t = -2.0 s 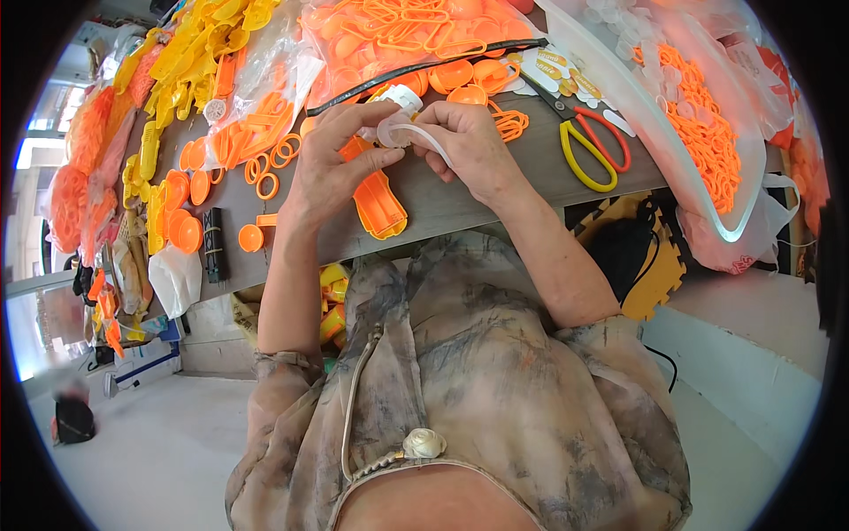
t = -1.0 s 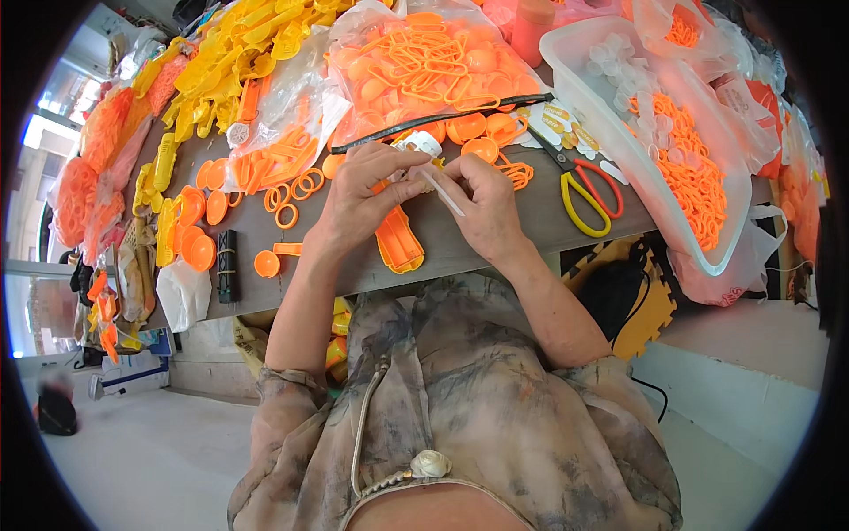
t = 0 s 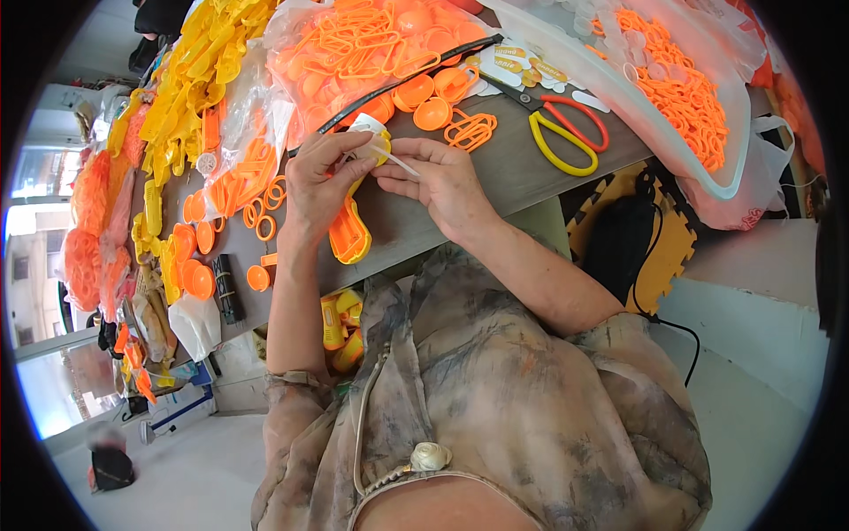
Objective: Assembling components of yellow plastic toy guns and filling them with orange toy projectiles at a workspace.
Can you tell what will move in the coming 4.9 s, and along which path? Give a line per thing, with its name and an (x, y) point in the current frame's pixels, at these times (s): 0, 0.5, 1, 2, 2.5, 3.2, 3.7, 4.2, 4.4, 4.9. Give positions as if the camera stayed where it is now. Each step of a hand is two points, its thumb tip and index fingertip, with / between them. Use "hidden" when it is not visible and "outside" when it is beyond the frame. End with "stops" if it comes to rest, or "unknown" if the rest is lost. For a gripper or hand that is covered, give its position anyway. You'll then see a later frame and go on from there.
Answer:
white toy gun mechanism with clear tube: (369, 130) (369, 129) (368, 128) (369, 148) (360, 155) (363, 159) (366, 153) (369, 145) stops
yellow gun shell with orange battery compartment: (346, 228) (346, 228) (346, 228) (342, 219) (337, 217) (338, 211) (344, 210) stops
left hand: (368, 160)/(364, 138) (363, 157)/(362, 137) (366, 161)/(365, 138) (383, 228)/(332, 180) (381, 219)/(329, 173) (384, 222)/(332, 174) (378, 221)/(330, 173) (373, 220)/(323, 171) stops
right hand: (401, 154)/(383, 147) (400, 159)/(379, 148) (397, 171)/(378, 149) (391, 173)/(403, 137) (365, 143)/(371, 134) (379, 153)/(371, 144) (370, 160)/(371, 151) (580, 20)/(581, 17) (661, 74)/(667, 75) (649, 84)/(650, 87)

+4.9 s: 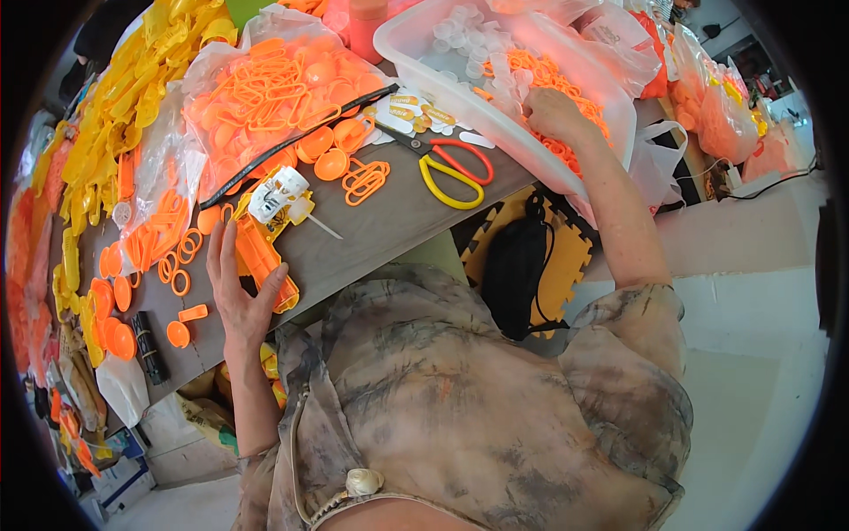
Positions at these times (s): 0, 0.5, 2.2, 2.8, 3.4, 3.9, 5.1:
yellow gun shell with orange battery compartment: (259, 254) (266, 260) (266, 267) (280, 262) (265, 257) stops
orange ring trigger: hidden (442, 118) (281, 244) (297, 246) (282, 244) stops
black rubber-banded bundle: (149, 348) (149, 348) (149, 348) (149, 348) (138, 323) (148, 341) (122, 333)
left hand: (282, 268)/(233, 222) (294, 267)/(239, 224) (272, 275)/(254, 235) (278, 267)/(279, 237) (176, 333)/(147, 317) (149, 345)/(126, 329) (122, 343)/(121, 310)
right hand: (536, 116)/(538, 118) (461, 142)/(450, 135) (303, 255)/(302, 243) (309, 252)/(309, 241) (311, 262)/(294, 247) (313, 296)/(296, 271) (311, 313)/(280, 272)

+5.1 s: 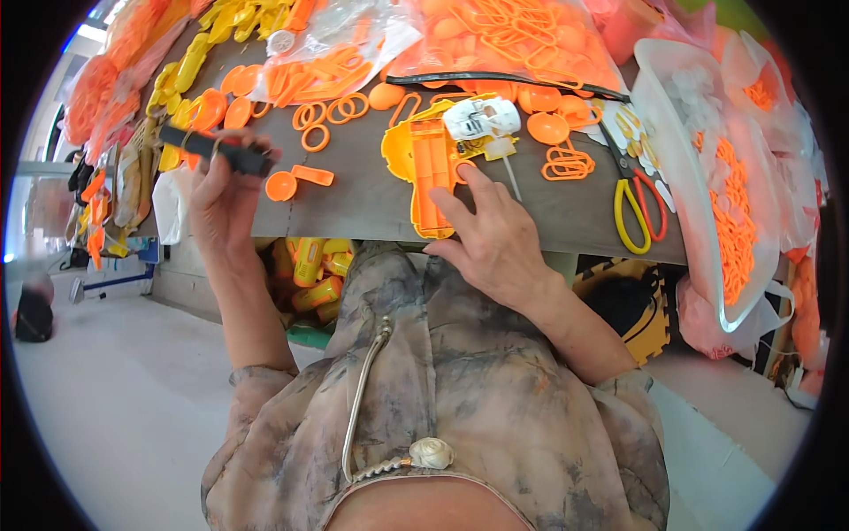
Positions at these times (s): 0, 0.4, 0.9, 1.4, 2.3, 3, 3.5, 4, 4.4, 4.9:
yellow gun shell with orange battery compartment: (430, 167) (430, 165) (425, 169) (413, 168) (413, 163) (435, 169) stops
black rubber-banded bundle: (219, 151) (385, 53) (392, 67) (380, 76) (323, 68) (251, 162) (245, 170) stops
left hand: (215, 161)/(234, 127) (402, 65)/(406, 60) (417, 85)/(408, 73) (406, 99)/(392, 75) (322, 78)/(334, 64) (239, 168)/(227, 160) (393, 204)/(381, 185) (384, 210)/(377, 193) (385, 204)/(377, 193) (319, 108)/(287, 69)
right hand: (441, 249)/(441, 193) (435, 243)/(434, 202) (429, 237)/(433, 203) (422, 240)/(428, 204) (423, 238)/(429, 194) (466, 197)/(473, 158) outside outside outside outside

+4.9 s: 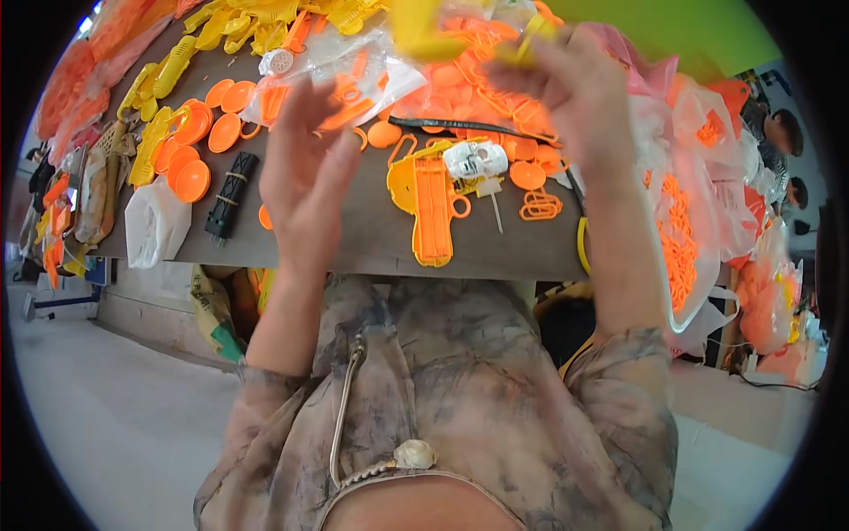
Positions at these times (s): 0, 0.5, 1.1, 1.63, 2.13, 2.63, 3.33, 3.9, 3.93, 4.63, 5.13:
white toy gun mechanism with clear tube: (475, 161) (475, 161) hidden hidden hidden (544, 199) (578, 263) (492, 190) (486, 186) (356, 102) (381, 148)
yellow gun shell with orange battery compartment: (431, 200) (431, 200) (428, 225) (424, 224) (416, 230) (444, 281) (481, 235) (476, 201) (474, 199) (429, 241) (449, 260)
orange ring trigger: (459, 206) (459, 206) (459, 206) (459, 206) (452, 212) (486, 262) hidden hidden hidden (435, 200) (456, 222)
yellow vented gun shell half: (444, 29) (447, 169) (463, 165) (460, 165) (449, 167) (466, 223) (489, 284) (461, 249) (460, 246) (365, 182) (390, 213)
left hand: (352, 144)/(315, 95) (442, 205)/(425, 136) (455, 194)/(447, 138) (451, 191)/(443, 139) (445, 195)/(433, 136) (447, 275)/(447, 199) (447, 287)/(465, 222) (291, 164)/(401, 138) (297, 156)/(401, 138) (372, 214)/(387, 125) (410, 247)/(391, 151)
right hand: (534, 41)/(514, 40) (454, 307)/(453, 284) (486, 281)/(488, 269) (508, 208)/(507, 190) (479, 186)/(483, 162) (517, 252)/(553, 176) (500, 314)/(537, 209) (458, 297)/(553, 205) (458, 292)/(551, 202) (522, 242)/(524, 159) (454, 224)/(445, 209)

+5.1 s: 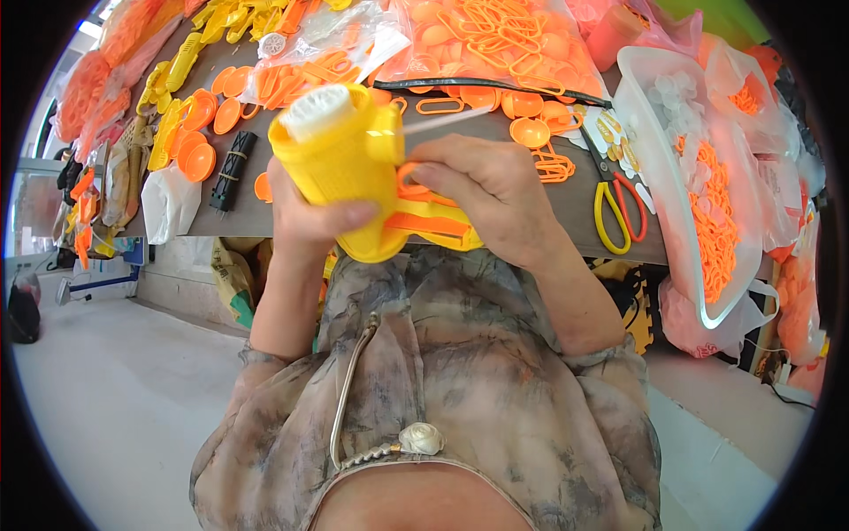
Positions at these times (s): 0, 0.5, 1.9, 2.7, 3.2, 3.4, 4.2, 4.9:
white toy gun mechanism with clear tube: (318, 112) (238, 101) (371, 204) (342, 150) hidden hidden hidden hidden
yellow gun shell with orange battery compartment: (422, 223) (378, 203) (434, 293) (430, 244) (400, 191) (412, 182) (415, 196) (423, 194)
orange ring trigger: (413, 179) (355, 161) hidden (419, 208) (371, 159) (384, 151) (391, 167) (400, 162)
yellow vented gun shell half: (345, 175) (288, 162) (378, 251) (370, 213) (327, 186) (342, 181) (351, 179) (357, 178)
orange dome cap: (529, 131) (529, 131) (529, 131) (524, 130) (478, 186) (409, 270) hidden hidden
left hand: (359, 208)/(351, 114) (281, 187)/(306, 100) (386, 284)/(390, 198) (354, 195)/(377, 150) (291, 162)/(315, 122) (307, 156)/(326, 121) (308, 160)/(345, 123) (317, 160)/(350, 118)
right hand: (415, 182)/(410, 167) (470, 181)/(451, 121) (404, 256)/(423, 214) (535, 140)/(539, 128) (510, 170)/(504, 171) (480, 172)/(480, 176) (464, 217)/(463, 205) (541, 143)/(546, 133)

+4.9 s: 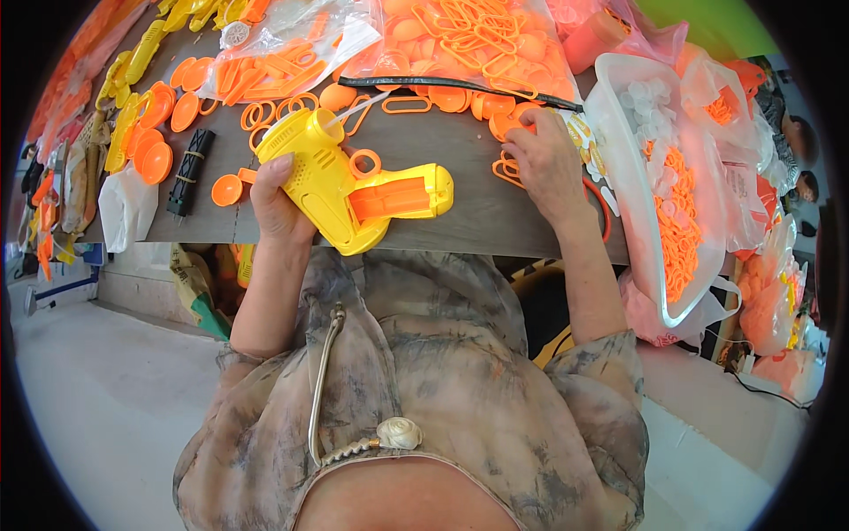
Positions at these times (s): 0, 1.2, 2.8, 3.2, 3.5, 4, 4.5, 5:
white toy gun mechanism with clear tube: hidden hidden (284, 145) (320, 150) (349, 173) (351, 160) (310, 144) (310, 138)
yellow gun shell with orange battery compartment: (387, 198) (395, 204) (382, 242) (405, 240) (425, 272) (415, 268) (374, 242) (369, 237)
orange ring trigger: (365, 163) (370, 169) (367, 201) (396, 206) (401, 218) (409, 235) (366, 207) (362, 202)
yellow vented gun shell half: (320, 181) (318, 188) (317, 207) (346, 209) (369, 243) (366, 225) (326, 202) (326, 199)
orange dome cap: (505, 126) (454, 190) (444, 239) (453, 239) (463, 285) (453, 281) (417, 251) (410, 247)
left hand: (280, 163)/(314, 116) (283, 176)/(315, 122) (282, 189)/(331, 142) (344, 210)/(347, 141) (356, 240)/(369, 166) (354, 222)/(381, 156) (302, 189)/(336, 147) (300, 182)/(334, 142)
right hand: (509, 146)/(514, 136) (466, 182)/(441, 178) (455, 240)/(428, 235) (426, 190)/(437, 124) (393, 230)/(408, 180) (410, 219)/(428, 155) unknown

